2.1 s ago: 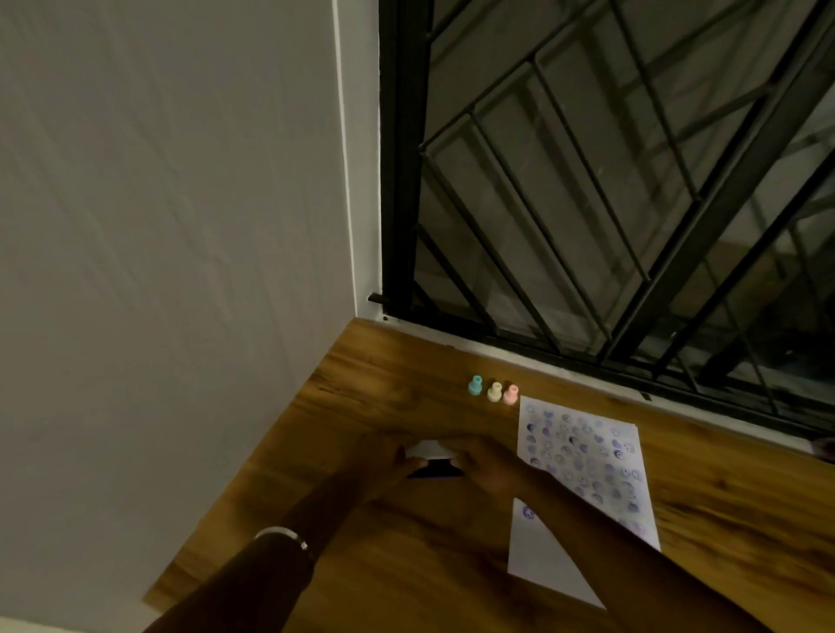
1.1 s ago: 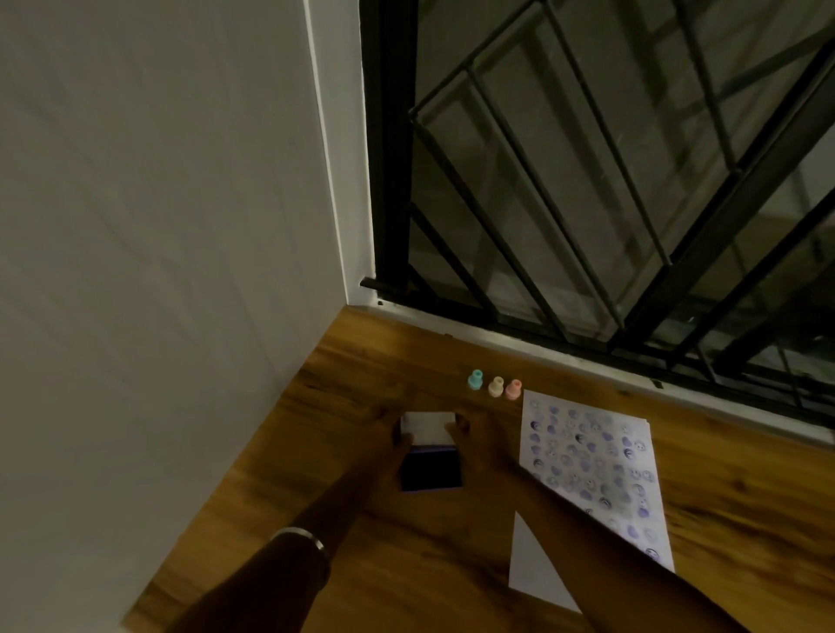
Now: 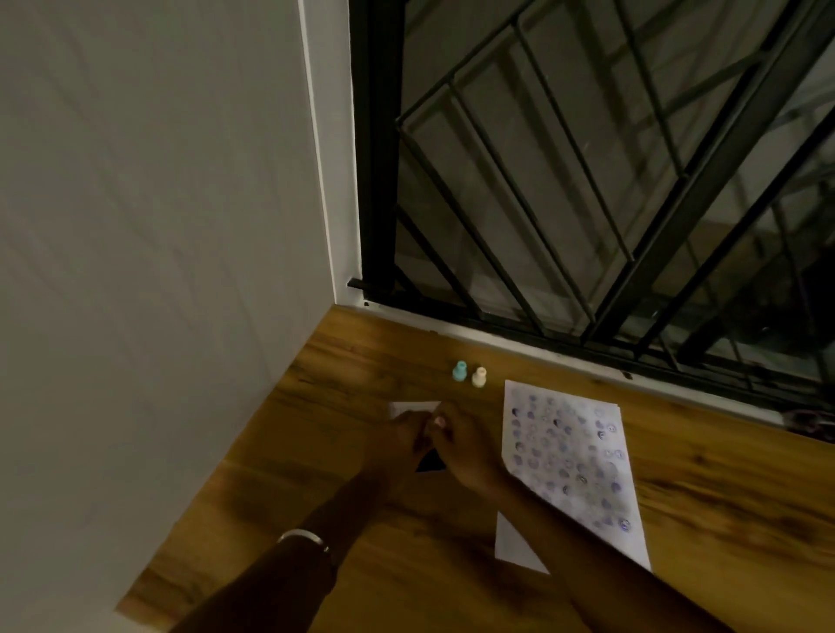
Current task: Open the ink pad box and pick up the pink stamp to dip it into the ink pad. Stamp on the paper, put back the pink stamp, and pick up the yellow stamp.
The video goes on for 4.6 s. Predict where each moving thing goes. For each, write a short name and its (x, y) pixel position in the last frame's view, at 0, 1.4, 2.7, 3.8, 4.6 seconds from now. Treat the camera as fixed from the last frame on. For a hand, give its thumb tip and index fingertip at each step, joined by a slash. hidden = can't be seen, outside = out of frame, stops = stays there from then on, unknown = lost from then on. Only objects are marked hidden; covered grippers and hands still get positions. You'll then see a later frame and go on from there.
pink stamp: (440, 423) (410, 447) (634, 535) (654, 510) (509, 480)
left hand: (435, 430)/(434, 414) (389, 454)/(382, 462) (599, 578)/(581, 514) (590, 542)/(569, 492) (497, 449)/(513, 464)
right hand: (432, 421)/(431, 428) (407, 447)/(409, 440) (627, 531)/(628, 525) (640, 507)/(637, 511) (507, 482)/(504, 477)

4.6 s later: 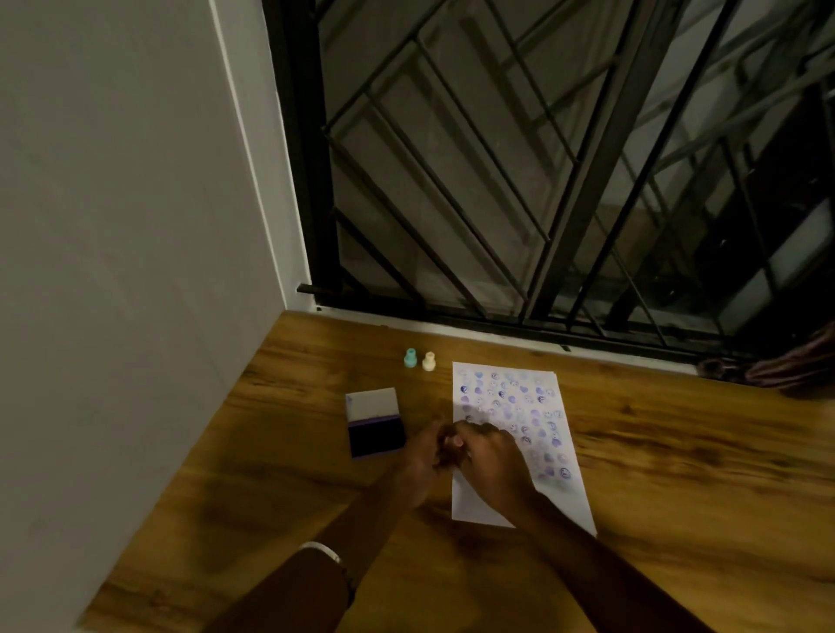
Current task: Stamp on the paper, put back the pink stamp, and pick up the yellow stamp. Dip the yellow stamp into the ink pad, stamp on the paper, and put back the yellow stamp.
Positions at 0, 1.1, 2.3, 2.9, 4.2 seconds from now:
pink stamp: (455, 442) (442, 359) stops
pale yellow stamp: (429, 362) (429, 362) (380, 393) (379, 405) (392, 411)
left hand: (444, 418)/(461, 431) (413, 376)/(420, 388) (361, 377)/(380, 398) (332, 422)/(333, 424) (348, 425)/(350, 430)
right hand: (456, 446)/(453, 442) (432, 370)/(438, 360) (372, 390)/(373, 397) (372, 402)/(372, 401) (386, 409)/(388, 408)

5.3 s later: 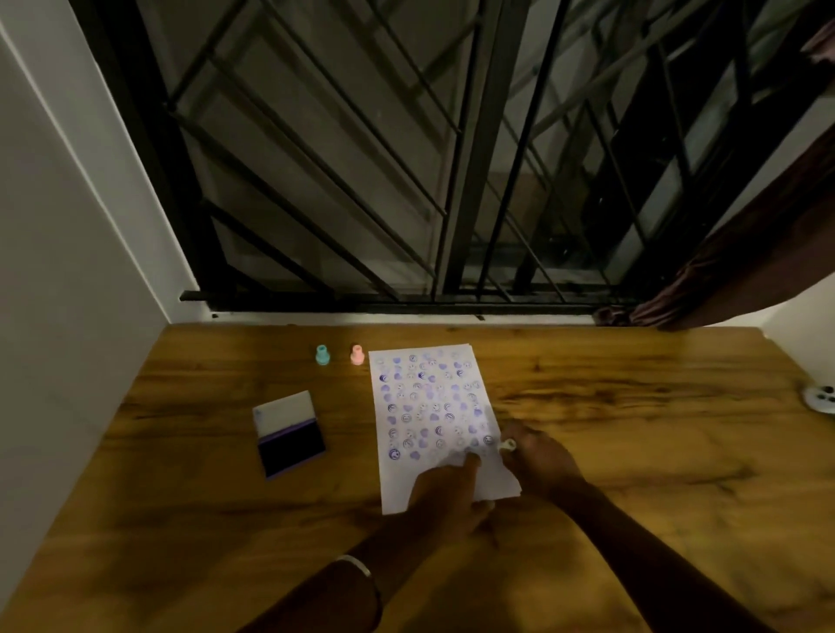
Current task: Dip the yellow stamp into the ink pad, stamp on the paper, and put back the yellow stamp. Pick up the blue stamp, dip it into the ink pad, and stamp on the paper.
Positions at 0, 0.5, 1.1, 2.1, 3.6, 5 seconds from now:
pale yellow stamp: (508, 445) (501, 446) (501, 447) (447, 432) (341, 373) (341, 351)
blue stamp: (322, 355) (322, 355) (322, 355) (322, 355) (322, 355) (300, 381)
left hand: (497, 499)/(475, 447) (495, 498)/(478, 444) (493, 497)/(474, 447) (402, 445)/(409, 448) (311, 368)/(315, 379) (304, 382)/(304, 379)
right hand: (502, 448)/(504, 440) (497, 450)/(497, 434) (490, 446)/(490, 437) (442, 435)/(446, 431) (344, 379)/(337, 364) (297, 376)/(296, 381)

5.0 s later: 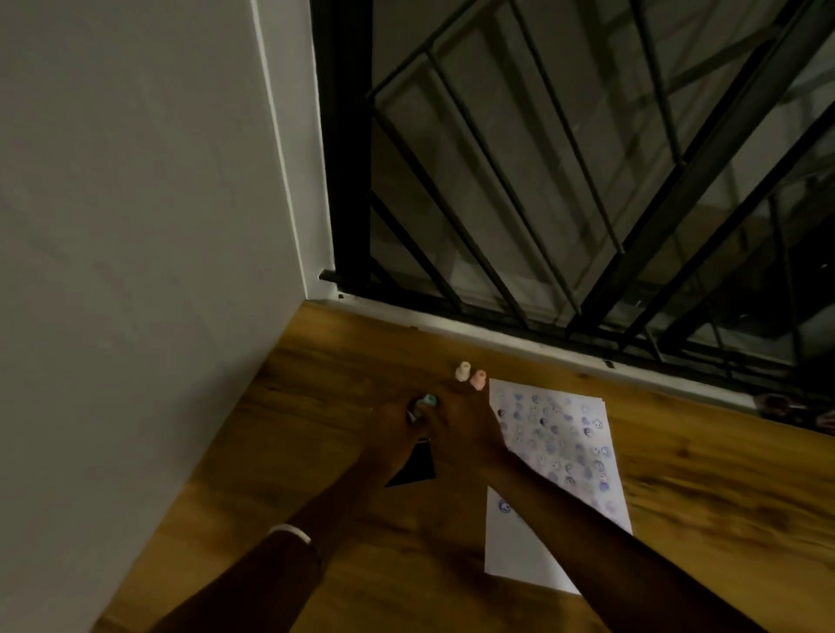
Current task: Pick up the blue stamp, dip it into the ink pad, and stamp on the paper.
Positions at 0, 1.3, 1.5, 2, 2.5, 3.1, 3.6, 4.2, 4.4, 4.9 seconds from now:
blue stamp: (427, 402) (402, 455) (402, 456) (424, 443) (529, 508) (506, 522) (508, 523) (508, 501) (482, 505) (460, 498)
left hand: (430, 404)/(428, 398) (392, 482)/(373, 472) (394, 481)/(373, 471) (393, 485)/(371, 479) (508, 570)/(482, 518) (511, 576)/(482, 525) (516, 584)/(488, 531) (458, 503)/(461, 509) (449, 498)/(453, 503) (447, 492)/(456, 489)
right hand: (428, 399)/(423, 401) (397, 458)/(402, 450) (400, 458)/(400, 454) (421, 446)/(422, 431) (516, 507)/(522, 512) (497, 524)/(505, 527) (496, 525)/(503, 523) (497, 505)/(499, 502) (472, 505)/(473, 506) (464, 503)/(452, 496)

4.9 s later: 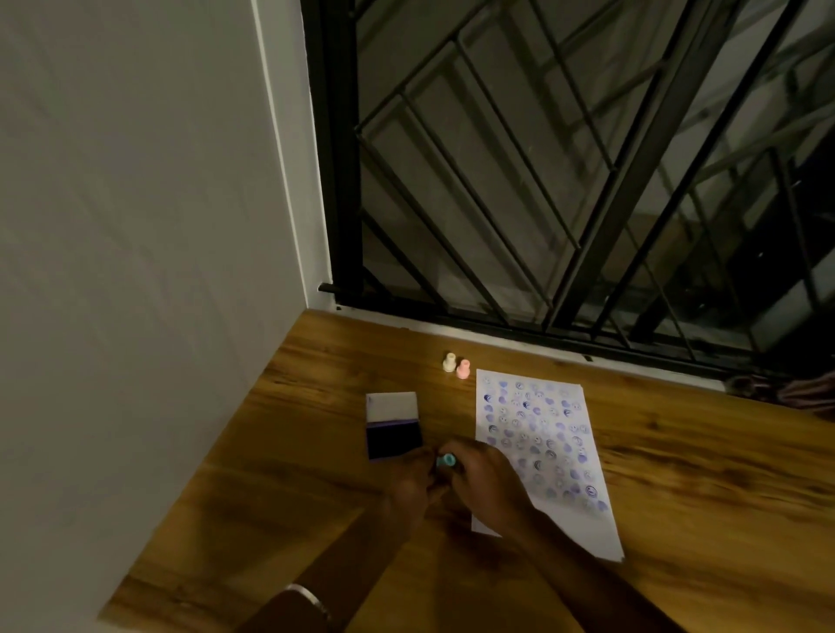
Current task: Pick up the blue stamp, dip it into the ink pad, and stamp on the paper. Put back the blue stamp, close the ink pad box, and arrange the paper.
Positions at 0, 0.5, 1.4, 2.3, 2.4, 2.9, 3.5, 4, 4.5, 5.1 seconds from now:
ink pad box with white lid: (394, 424) (394, 424) (394, 424) (393, 425) (393, 426) (393, 425) (387, 439) (388, 437) stops
blue stamp: (446, 461) (444, 449) (431, 357) stops
left hand: (435, 458)/(443, 454) (437, 445)/(445, 435) (393, 426)/(360, 404) (401, 442)/(361, 405) (402, 449)/(366, 409) (397, 449)/(359, 407) (397, 463)/(361, 411) (384, 447)/(369, 412) (380, 484)/(378, 447) (372, 485)/(379, 456)
right hand: (449, 462)/(438, 457) (437, 462)/(430, 443) (430, 358)/(429, 348) (398, 410)/(388, 386) (400, 410)/(389, 385) (395, 394)/(385, 383) (390, 456)/(394, 442) (393, 441)/(387, 420) (397, 478)/(396, 423) (382, 483)/(397, 447)

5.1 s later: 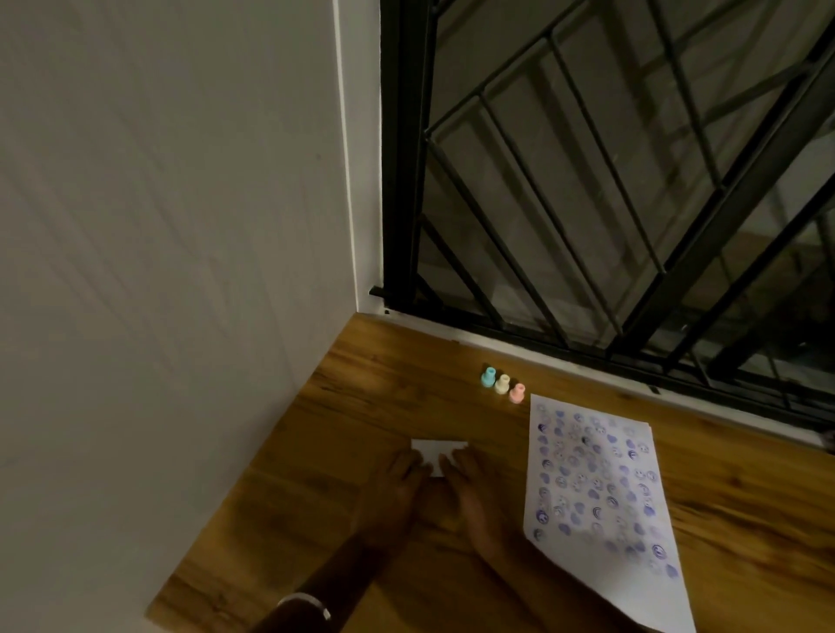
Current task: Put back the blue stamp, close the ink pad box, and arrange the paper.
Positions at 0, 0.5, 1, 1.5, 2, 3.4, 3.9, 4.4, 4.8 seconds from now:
ink pad box with white lid: (438, 458) (439, 454) (441, 411) (441, 415) (441, 412) (449, 396) (449, 377) stops
left hand: (414, 511)/(423, 481) (434, 518)/(426, 480) (436, 436)/(427, 401) (423, 401)/(422, 373) (429, 406)/(428, 380) (429, 411)/(434, 399) (434, 395)/(430, 377) (545, 545)/(514, 482) (563, 592)/(532, 521)
right hand: (425, 511)/(442, 471) (437, 532)/(450, 478) (446, 450)/(451, 404) (464, 409)/(463, 380) (462, 414)/(456, 382) (461, 423)/(453, 405) (469, 415)/(466, 382) (610, 529)/(651, 508) (649, 585)/(678, 581)

